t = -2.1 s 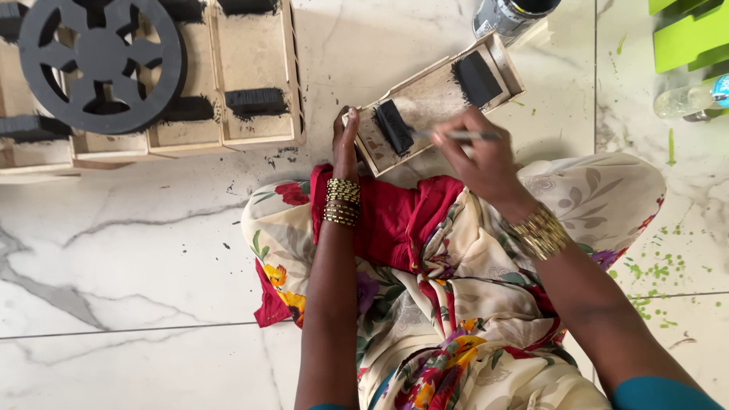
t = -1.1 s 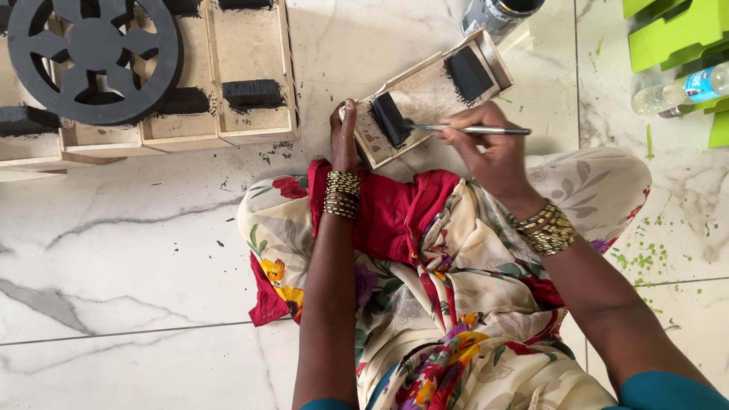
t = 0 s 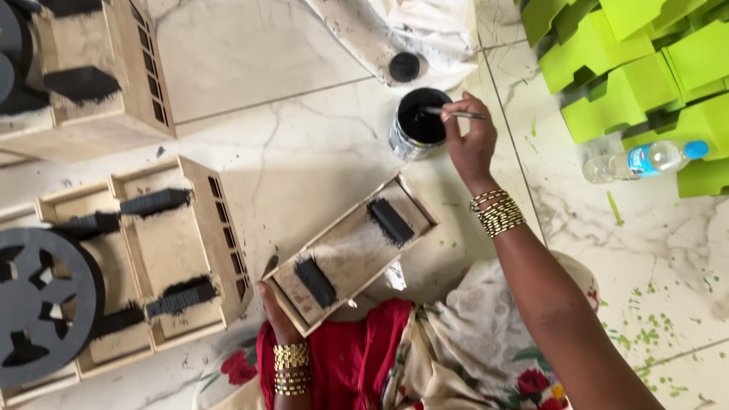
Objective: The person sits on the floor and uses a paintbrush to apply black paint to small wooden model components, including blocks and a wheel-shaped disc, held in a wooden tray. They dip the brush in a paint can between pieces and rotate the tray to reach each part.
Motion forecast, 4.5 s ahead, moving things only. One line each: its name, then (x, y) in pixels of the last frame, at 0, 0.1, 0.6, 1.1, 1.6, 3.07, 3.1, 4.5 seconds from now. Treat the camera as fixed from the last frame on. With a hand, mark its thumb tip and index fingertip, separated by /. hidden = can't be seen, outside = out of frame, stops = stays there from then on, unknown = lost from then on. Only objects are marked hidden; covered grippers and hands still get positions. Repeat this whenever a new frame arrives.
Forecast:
paintbrush: (452, 113) (444, 113) (458, 108) (491, 123) (425, 259) (361, 272) (356, 270) (382, 320)
wooden tray with two black blocks: (350, 253) (350, 255) (350, 255) (352, 229) (362, 214) stops
left hand: (260, 285)/(275, 258) (258, 286)/(275, 258) (260, 288)/(276, 262) (262, 261)/(283, 242) (269, 250)/(283, 229) (280, 245)/(287, 227) stops
right hand: (445, 114)/(451, 112) (436, 113)/(444, 110) (450, 108)/(458, 106) (499, 120)/(497, 118) (425, 261)/(434, 253) (355, 277)/(358, 275) (349, 273)/(352, 272) (379, 324)/(379, 326)

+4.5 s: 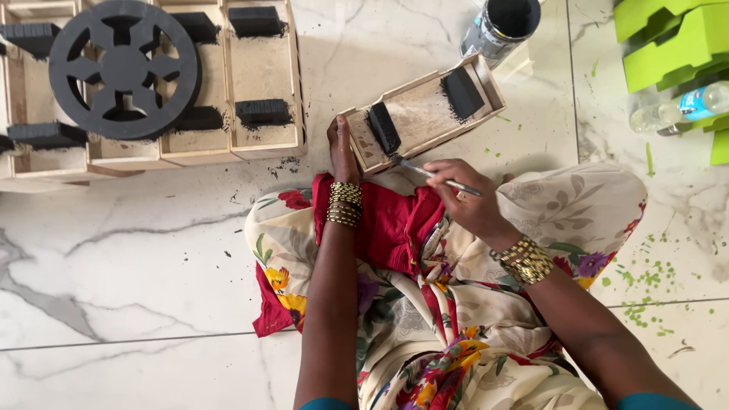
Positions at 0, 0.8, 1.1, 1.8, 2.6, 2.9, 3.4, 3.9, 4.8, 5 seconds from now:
paintbrush: (437, 177) (451, 167) (437, 164) (436, 173) (383, 167) (373, 162) (374, 157) (372, 165) (399, 167) (456, 126)
left hand: (339, 118)/(343, 118) (339, 119)/(343, 118) (337, 121)/(342, 119) (338, 119)/(344, 117) (316, 127)/(323, 124) (317, 128)/(317, 124) (312, 129)/(321, 123) (311, 127)/(320, 120) (313, 128)/(341, 116) (319, 129)/(334, 124)
right hand: (433, 182)/(435, 180) (444, 171)/(450, 170) (428, 164)/(429, 163) (425, 174)/(430, 172) (385, 184)/(382, 179) (371, 169)/(370, 168) (377, 170)/(375, 168) (378, 185)/(374, 180) (422, 195)/(407, 188) (451, 131)/(452, 129)

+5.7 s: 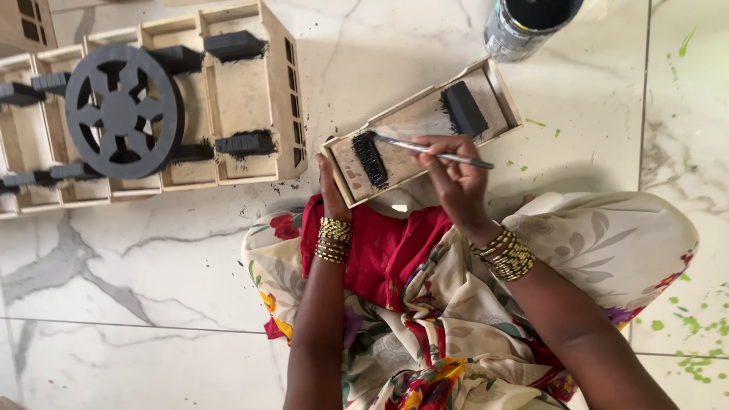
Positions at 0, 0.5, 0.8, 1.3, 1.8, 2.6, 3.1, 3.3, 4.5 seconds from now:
paintbrush: (431, 150) (438, 153) (449, 170) (435, 170) (447, 163) (419, 163) (437, 178) (444, 171) (421, 153)
wooden tray with two black blocks: (418, 132) (413, 141) (410, 144) (407, 148) stops
left hand: (317, 159)/(338, 144) (309, 167)/(327, 150) (308, 168)/(326, 151) (302, 169)/(320, 149) stops
right hand: (424, 152)/(430, 151) (432, 153)/(437, 153) (441, 169)/(446, 171) (428, 168)/(431, 171) (445, 165)/(449, 163) (415, 164)/(416, 163) (433, 174)/(432, 178) (439, 168)/(441, 170) (421, 154)/(421, 151)

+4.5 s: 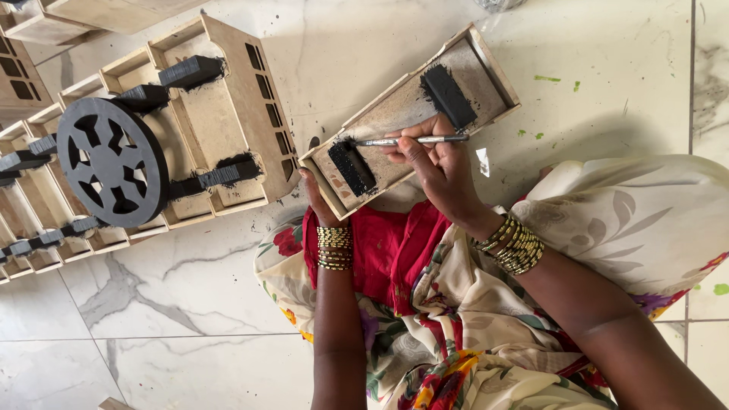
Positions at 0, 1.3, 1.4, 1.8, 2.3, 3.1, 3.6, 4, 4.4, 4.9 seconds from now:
paintbrush: (408, 140) (371, 164) (375, 174) (388, 160) (422, 197) (417, 196) (442, 223) (427, 217) (469, 247) (516, 213)
wooden tray with two black blocks: (406, 126) (385, 142) (384, 143) (384, 144) (384, 146) (389, 138) (338, 167) (283, 253) (308, 298) (314, 142)
left hand: (299, 172)/(319, 146) (322, 115)/(338, 95) (325, 115)/(342, 95) (325, 115)/(345, 95) (329, 119)/(352, 100) (324, 119)/(351, 105) (315, 127)/(324, 112) (311, 129)/(308, 118) (347, 143)/(329, 119) (298, 139)/(320, 128)
right hand: (407, 142)/(407, 137) (360, 168)/(365, 164) (364, 179)/(369, 172) (382, 163)/(389, 159) (422, 201)/(427, 198) (411, 199)/(419, 195) (436, 227)/(443, 221) (413, 215)/(412, 214) (456, 242)/(463, 246) (514, 220)/(527, 207)

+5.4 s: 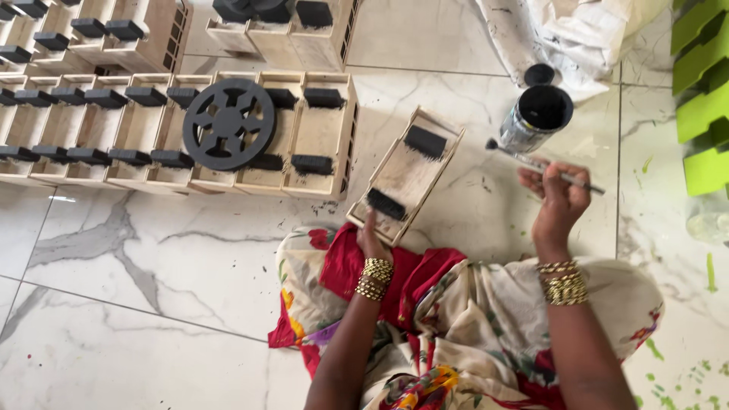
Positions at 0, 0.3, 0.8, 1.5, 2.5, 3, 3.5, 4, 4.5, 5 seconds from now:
paintbrush: (544, 169) (534, 182) (527, 190) (527, 175) (627, 196) (625, 195) (623, 200) (614, 196) (617, 190) (621, 196)
wooden tray with two black blocks: (407, 174) (422, 141) (366, 10) (359, 56) stops
black wheel-shaped disc: (228, 123) (228, 123) (228, 123) (228, 123) (228, 123) (221, 113) (323, 26) outside (346, 10) (346, 10)
left hand: (369, 209)/(370, 212) (398, 183)/(402, 186) (343, 42)/(352, 57) (346, 176)/(321, 165) (220, 165)/(216, 171) (211, 138)/(216, 140) (301, 60)/(299, 65) (348, 13)/(341, 34) (296, 172)/(287, 171) (295, 178)/(286, 189)
right hand: (553, 167)/(556, 167) (539, 186)/(544, 182) (533, 190)/(534, 189) (538, 175)/(541, 172) (637, 197)/(642, 197) (632, 196)/(639, 196) (630, 201)/(634, 203) (624, 194)/(625, 196) (625, 190)/(629, 188) (630, 199)/(637, 196)

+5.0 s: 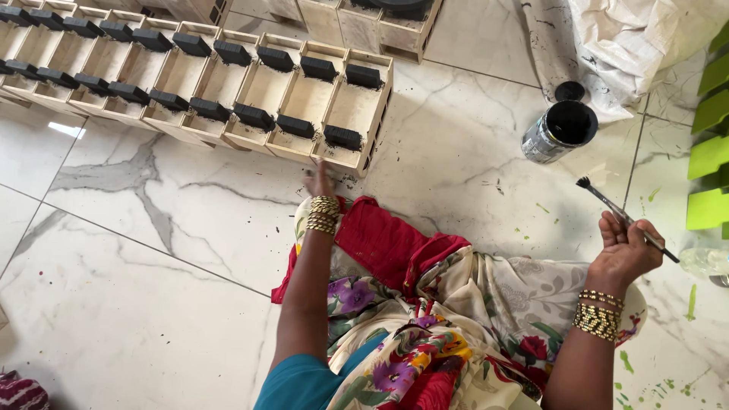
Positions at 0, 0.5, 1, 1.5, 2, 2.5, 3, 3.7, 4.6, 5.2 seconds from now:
paintbrush: (628, 220) (627, 218) (613, 224) (514, 183) (516, 190) (533, 210) (456, 173) (440, 190) (457, 184) (448, 192)
wooden tray with two black blocks: (354, 110) (371, 126) (439, 182) (440, 185) (441, 186) (444, 187) (447, 188) (449, 190) (448, 190) (443, 191)
left hand: (321, 151)/(309, 161) (348, 166)/(344, 167) (384, 171)/(383, 164) (389, 154)/(389, 158) (387, 171)/(387, 165) (392, 175)/(390, 166) (383, 168)/(388, 165) (384, 169)/(388, 167) (381, 170)/(386, 169) (366, 174)/(374, 172)
right hand: (636, 224)/(642, 222) (636, 224)/(640, 221) (618, 224)/(621, 224) (510, 180)/(513, 178) (512, 185)/(510, 187) (529, 209)/(533, 208) (454, 174)/(456, 174) (438, 189)/(437, 191) (457, 183)/(457, 184) (454, 190)/(452, 192)

